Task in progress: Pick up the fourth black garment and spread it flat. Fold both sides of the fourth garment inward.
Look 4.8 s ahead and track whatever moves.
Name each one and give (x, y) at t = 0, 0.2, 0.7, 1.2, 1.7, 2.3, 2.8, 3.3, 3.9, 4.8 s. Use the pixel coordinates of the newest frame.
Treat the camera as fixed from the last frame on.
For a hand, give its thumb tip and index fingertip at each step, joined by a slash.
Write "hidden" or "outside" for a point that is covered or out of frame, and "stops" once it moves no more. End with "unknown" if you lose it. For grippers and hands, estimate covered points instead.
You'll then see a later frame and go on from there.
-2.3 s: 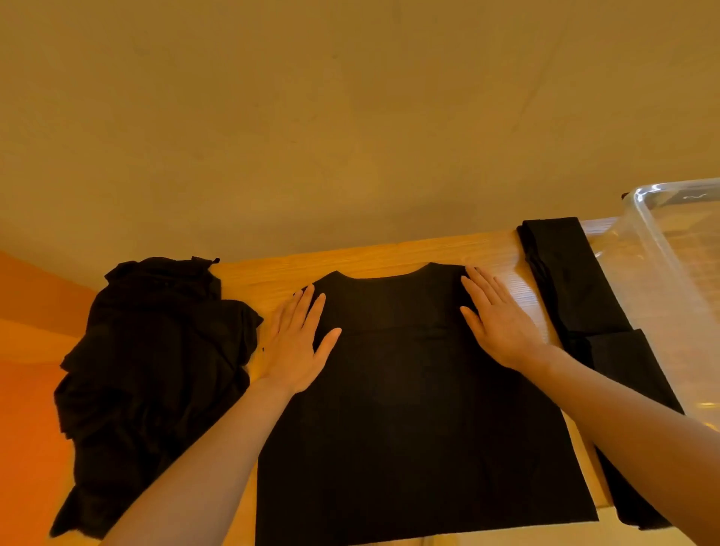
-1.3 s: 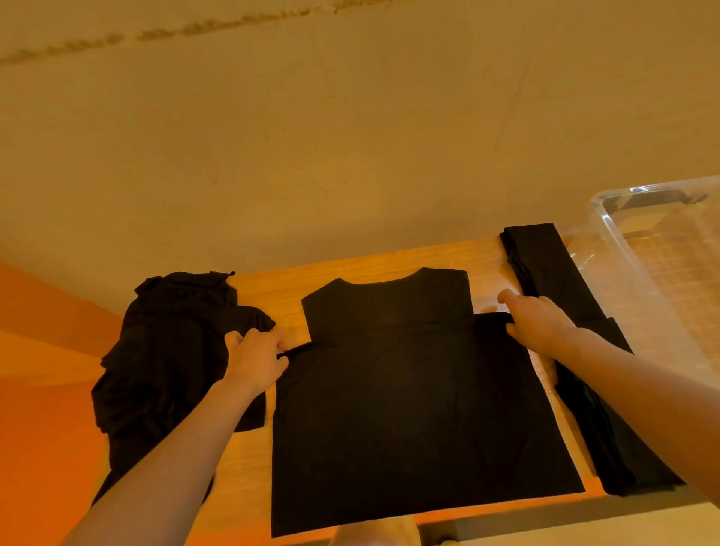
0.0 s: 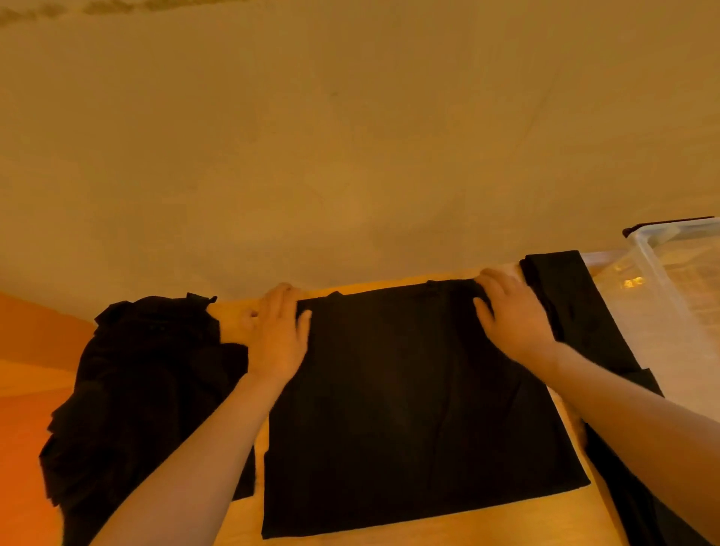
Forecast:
black sleeveless garment: (411, 405) (406, 400) (406, 400) (406, 400) (406, 400) (406, 400) (406, 400) (408, 433) (415, 460) (418, 439)
left hand: (306, 311)/(296, 293) (374, 338)/(364, 303) (326, 327)/(311, 292) (389, 366)/(380, 334) (302, 391)/(277, 355) (351, 514)/(326, 465) outside/(289, 523) outside outside (239, 523)/(239, 509)
right hand: (476, 302)/(478, 281) (420, 330)/(418, 298) (453, 306)/(466, 276) (396, 361)/(398, 326) (489, 368)/(503, 332) (496, 490)/(498, 437) outside/(543, 480) outside/(568, 540) outside (621, 480)/(617, 467)

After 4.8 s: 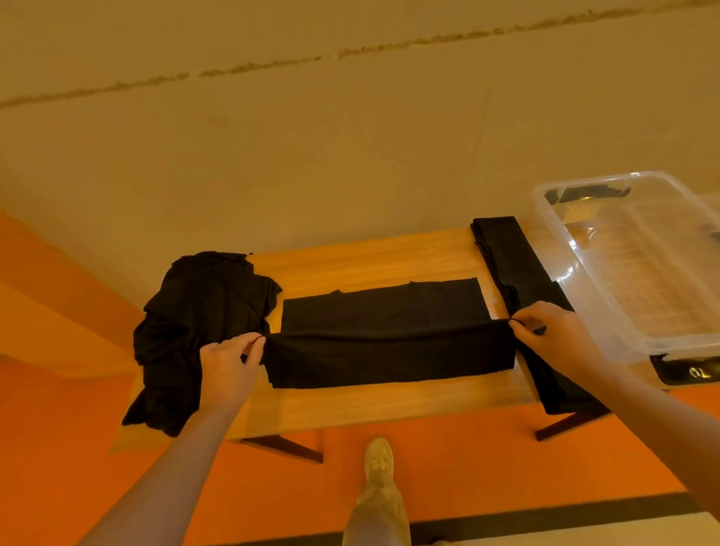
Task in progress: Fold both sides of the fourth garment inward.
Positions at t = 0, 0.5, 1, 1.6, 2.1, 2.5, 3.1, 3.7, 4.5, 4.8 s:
black sleeveless garment: (388, 338) (380, 297) (374, 300) (365, 291) (361, 290) (361, 288) (365, 308) (365, 300) (381, 209) (392, 210)
left hand: (260, 344)/(260, 339) (269, 254)/(270, 257) (361, 267)/(363, 265) (361, 286)/(362, 274) (360, 288)/(363, 283) (357, 299)/(366, 284) (362, 284)/(359, 270) (344, 248)/(344, 250) (331, 165)/(318, 172) (313, 184)/(303, 181)
right hand: (515, 329)/(512, 321) (473, 236)/(472, 235) (381, 269)/(377, 268) (365, 286)/(361, 278) (367, 286)/(360, 285) (366, 286)/(363, 284) (365, 287)/(363, 281) (389, 279)/(386, 273) (418, 150)/(414, 147) (427, 139)/(423, 133)

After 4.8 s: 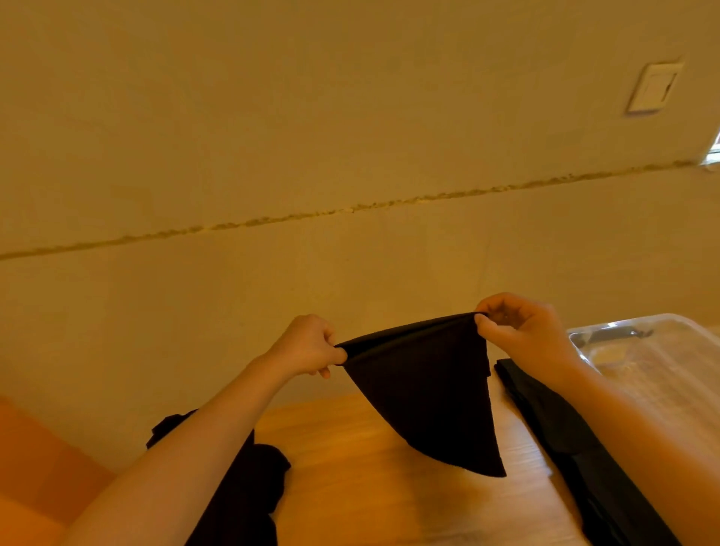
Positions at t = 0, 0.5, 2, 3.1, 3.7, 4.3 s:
black sleeveless garment: (433, 385) (411, 353) (406, 430) (425, 536) stops
left hand: (342, 355)/(332, 355) (342, 315)/(351, 307) (353, 480)/(363, 472) outside (407, 532)/(386, 490) (395, 462)/(368, 427)
right hand: (475, 321)/(473, 318) (503, 292)/(499, 288) (495, 455)/(484, 444) outside (426, 528)/(427, 480) (430, 452)/(442, 416)

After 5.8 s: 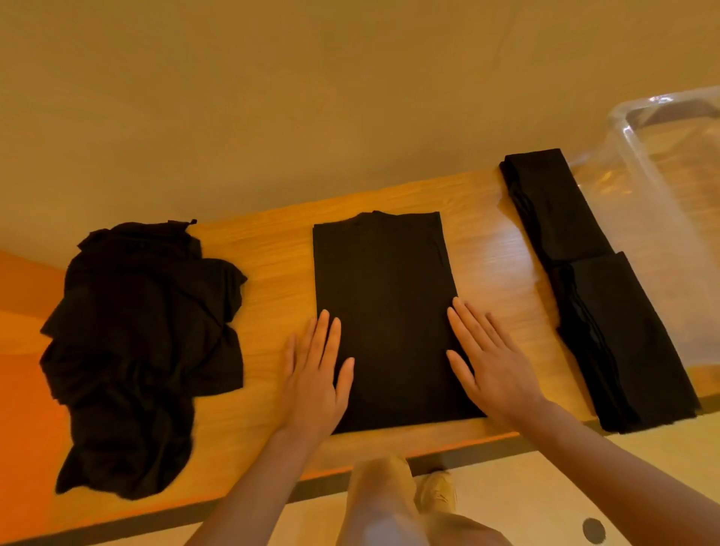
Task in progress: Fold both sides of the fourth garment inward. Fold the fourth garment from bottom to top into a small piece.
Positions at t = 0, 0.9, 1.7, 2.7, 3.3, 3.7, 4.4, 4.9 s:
black sleeveless garment: (388, 319) (388, 319) (414, 369) (408, 345) (408, 340) (408, 340) (412, 340) (414, 340)
left hand: (349, 359)/(334, 323) (352, 473)/(365, 457) (362, 488)/(367, 477) (341, 357)/(341, 350) (415, 389)/(409, 352) (374, 395)/(348, 352) (348, 282)/(345, 283) (353, 281)/(348, 279)
right hand: (450, 349)/(452, 310) (498, 452)/(474, 431) (529, 457)/(526, 452) (477, 331)/(476, 322) (425, 373)/(422, 333) (454, 379)/(467, 332) (438, 270)/(439, 259) (447, 270)/(444, 250)

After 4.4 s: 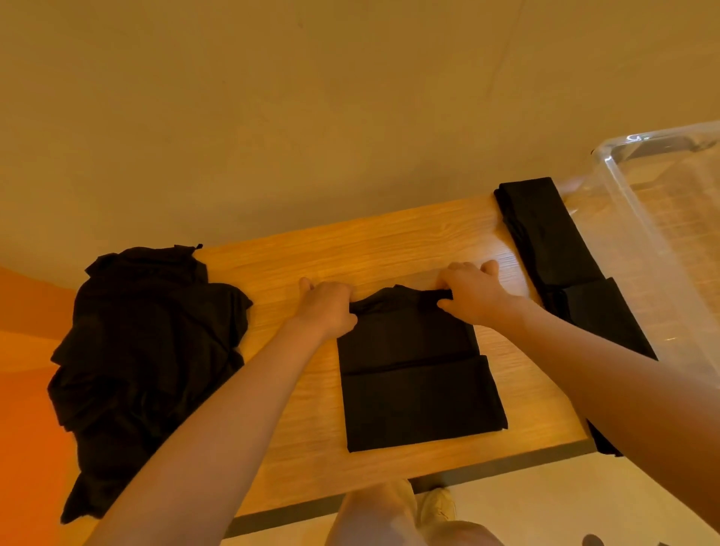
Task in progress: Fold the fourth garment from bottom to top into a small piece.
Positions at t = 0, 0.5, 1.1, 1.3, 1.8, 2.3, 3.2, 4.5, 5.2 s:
black sleeveless garment: (414, 366) (417, 367) (420, 402) (416, 398) (417, 382) (417, 382) (429, 359) (556, 239) (537, 223)
left hand: (352, 309)/(349, 310) (357, 310)/(352, 309) (351, 430)/(359, 422) (345, 444)/(354, 440) (414, 394)/(396, 358) (401, 382)/(387, 338) (378, 318)/(378, 311) (550, 174)/(550, 165) (552, 240)/(558, 209)
right hand: (439, 297)/(439, 285) (448, 298)/(444, 278) (489, 420)/(481, 412) (497, 439)/(488, 435) (427, 392)/(428, 360) (450, 385)/(463, 339) (486, 369)/(493, 365) (601, 265)/(613, 274) (548, 274)/(569, 262)

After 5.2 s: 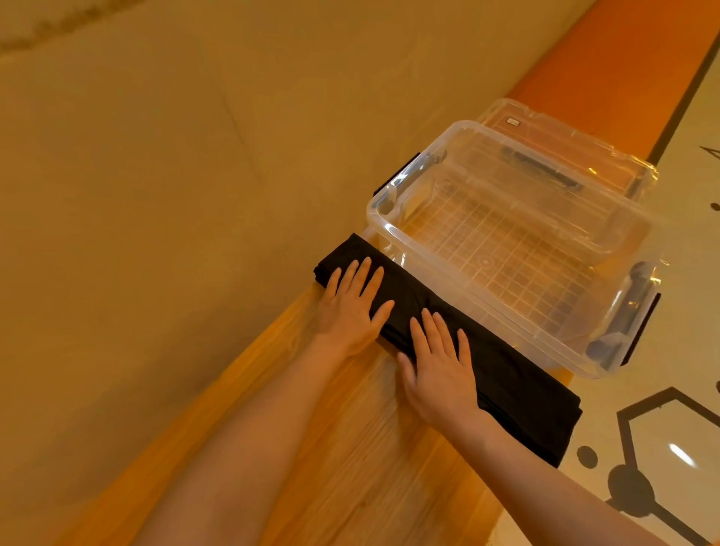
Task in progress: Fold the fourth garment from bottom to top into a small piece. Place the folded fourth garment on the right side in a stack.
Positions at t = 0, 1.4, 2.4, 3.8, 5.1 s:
left hand: (388, 301)/(377, 266) outside outside outside outside
right hand: (402, 348)/(413, 312) outside outside outside outside

